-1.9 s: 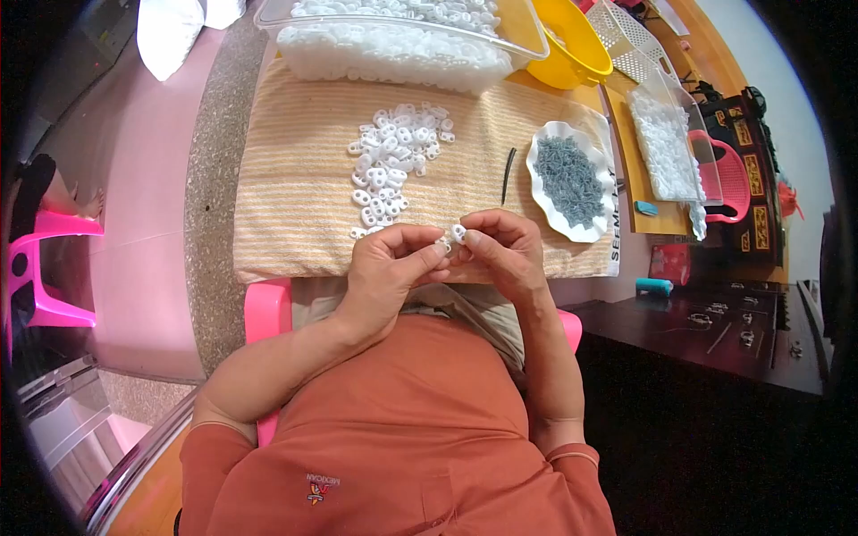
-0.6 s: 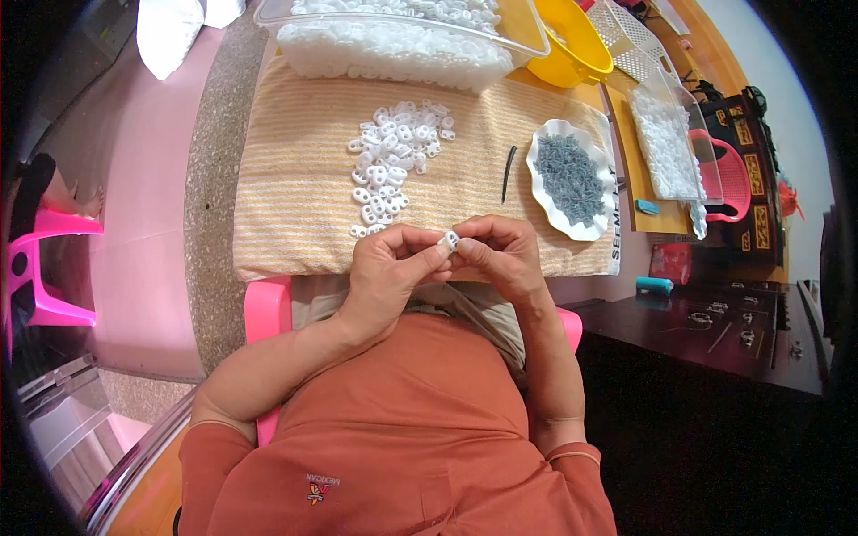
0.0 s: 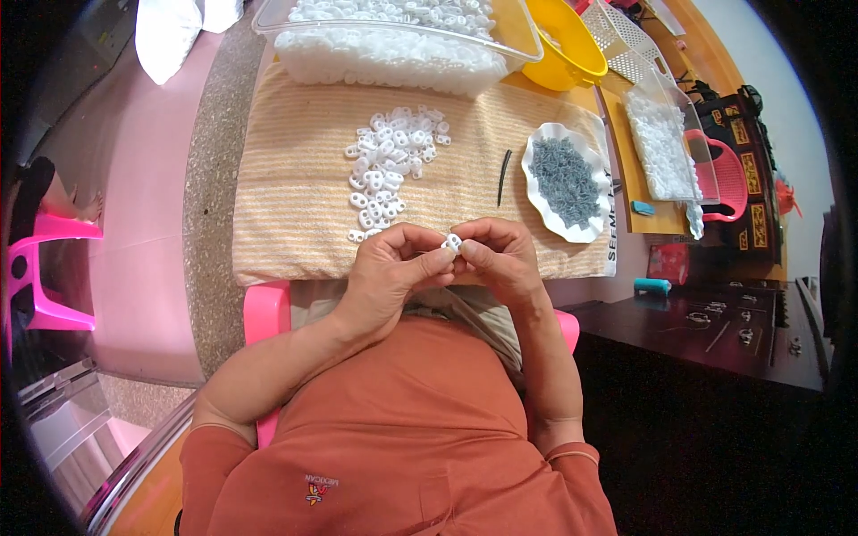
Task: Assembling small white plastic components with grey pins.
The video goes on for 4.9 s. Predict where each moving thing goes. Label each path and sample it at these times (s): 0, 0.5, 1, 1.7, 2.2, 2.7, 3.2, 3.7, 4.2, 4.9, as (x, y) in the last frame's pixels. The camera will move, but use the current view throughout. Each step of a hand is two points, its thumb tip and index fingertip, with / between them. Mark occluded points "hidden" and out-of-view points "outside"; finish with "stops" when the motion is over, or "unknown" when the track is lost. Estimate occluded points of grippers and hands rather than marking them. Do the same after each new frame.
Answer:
white oval plastic shell: (453, 243) (458, 247) (456, 254) (456, 266) (462, 260) hidden hidden hidden hidden hidden
left hand: (442, 250)/(444, 242) (446, 253)/(442, 251) (447, 256)/(443, 259) (445, 268)/(442, 270) (448, 262)/(444, 264) (452, 260)/(452, 260) (453, 262)/(453, 261) (462, 276)/(459, 273) (468, 283)/(466, 280) (430, 240)/(438, 232)
right hand: (466, 244)/(456, 236) (465, 255)/(452, 240) (461, 267)/(449, 235) (450, 280)/(450, 249) (456, 273)/(451, 254) (547, 151)/(542, 143) (523, 125)/(521, 114) (422, 199)/(422, 185) (412, 212)/(412, 201) (448, 247)/(448, 238)

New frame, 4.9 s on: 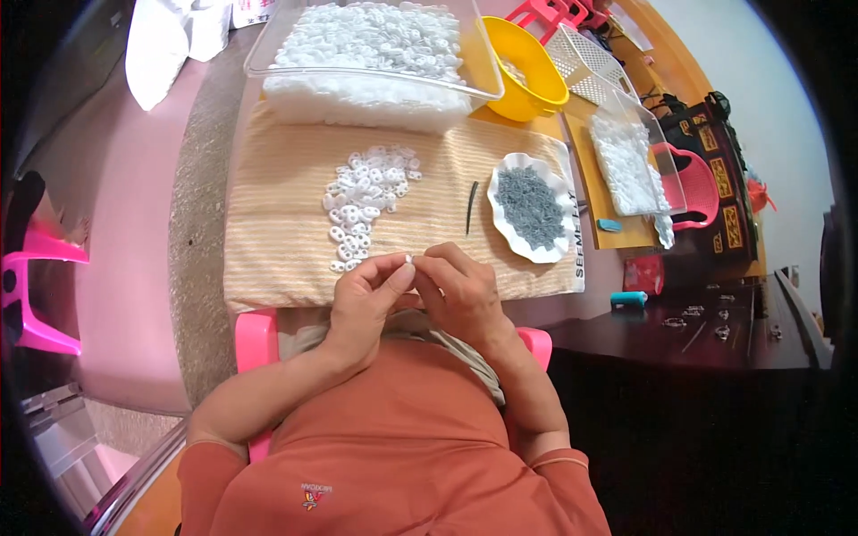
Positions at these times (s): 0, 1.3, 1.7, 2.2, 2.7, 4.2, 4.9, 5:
small white plastic insert: (409, 259) hidden hidden hidden hidden hidden hidden (432, 282)
left hand: (405, 268)/(412, 261) (410, 272)/(415, 272) (413, 279)/(413, 279) (415, 278)/(416, 277) (413, 277)/(415, 276) (413, 276)/(415, 276) (420, 283)/(421, 277) (420, 284)/(423, 278)
right hand: (422, 274)/(422, 266) (519, 249)/(531, 237) (510, 256)/(521, 245) (511, 250)/(519, 248) (512, 255)/(514, 249) (535, 235)/(536, 233) (455, 270)/(453, 269) (444, 276)/(441, 275)

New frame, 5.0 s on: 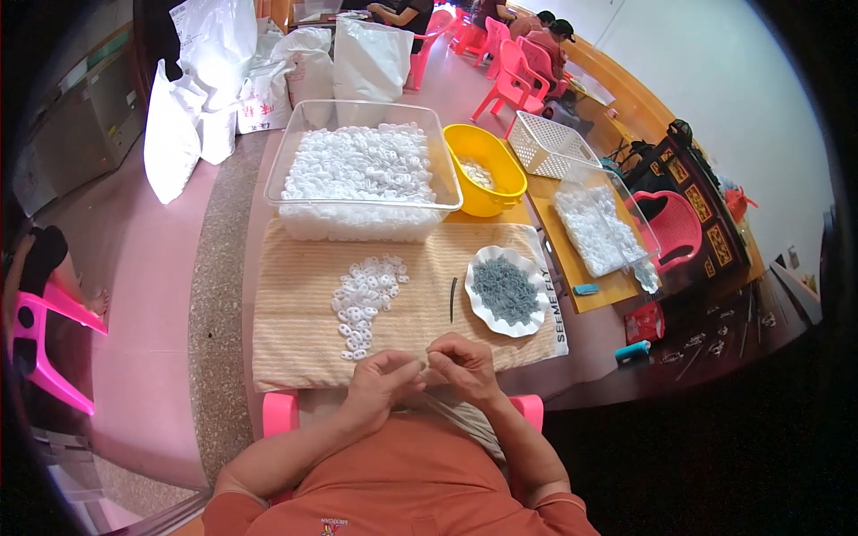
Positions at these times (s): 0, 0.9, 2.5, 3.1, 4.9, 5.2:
right hand: (433, 356)/(431, 356) (425, 364)/(417, 362) (426, 360)/(421, 360) (426, 364)/(421, 365) (384, 316)/(380, 305) (385, 313)/(380, 305)

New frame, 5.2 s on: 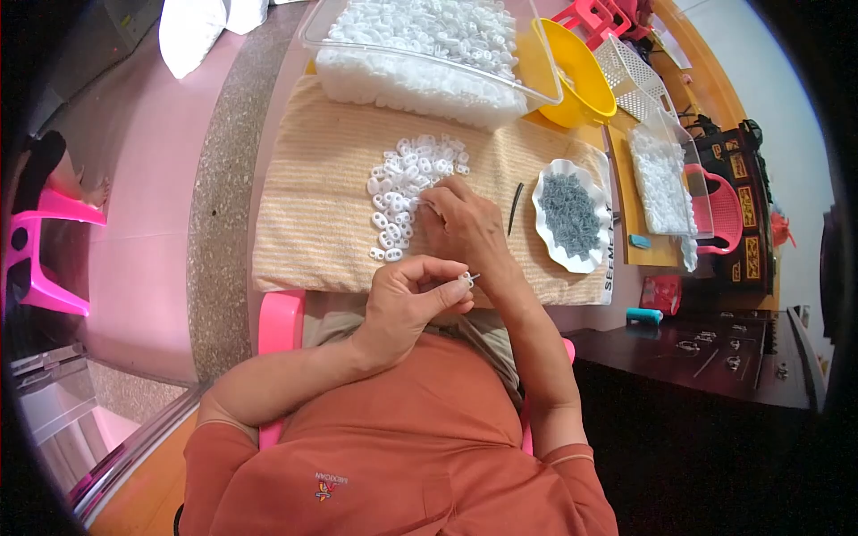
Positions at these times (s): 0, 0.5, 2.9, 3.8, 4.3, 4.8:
small white plastic insert: (466, 279) (460, 273) hidden (456, 266) stops
white oval plastic shell: hidden (469, 223) (465, 238) (469, 259) (463, 264) (470, 253)
right hand: (431, 208)/(428, 197) (470, 228)/(472, 227) (471, 244)/(466, 231) (474, 265)/(466, 250) (470, 273)/(461, 254) (474, 260)/(468, 248)

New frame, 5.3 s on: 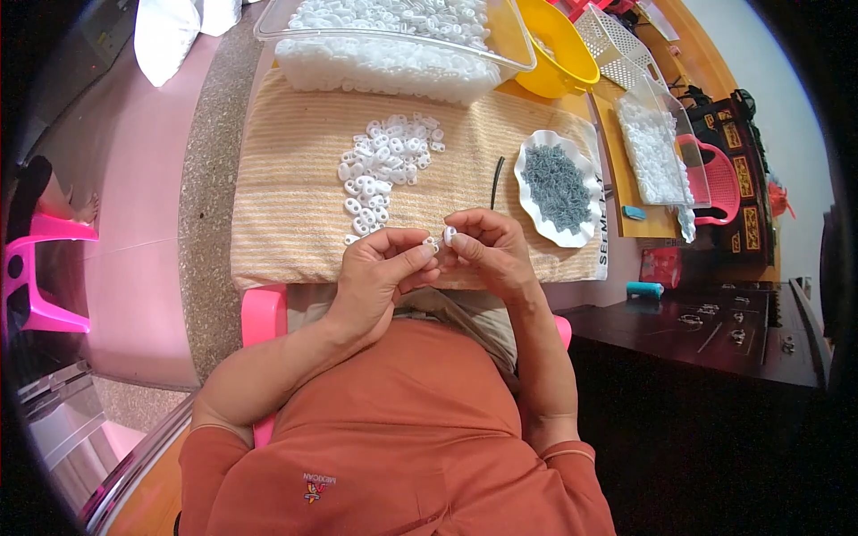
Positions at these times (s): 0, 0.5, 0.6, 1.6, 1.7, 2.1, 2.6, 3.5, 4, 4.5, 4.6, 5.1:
right hand: (455, 239)/(447, 223) (449, 246)/(439, 228) (448, 248)/(438, 229) (454, 250)/(442, 228) (456, 249)/(445, 228) (456, 249)/(445, 227) (454, 250)/(444, 228) (455, 253)/(442, 234) (455, 254)/(443, 234) (451, 260)/(438, 239) (450, 261)/(437, 240) unknown

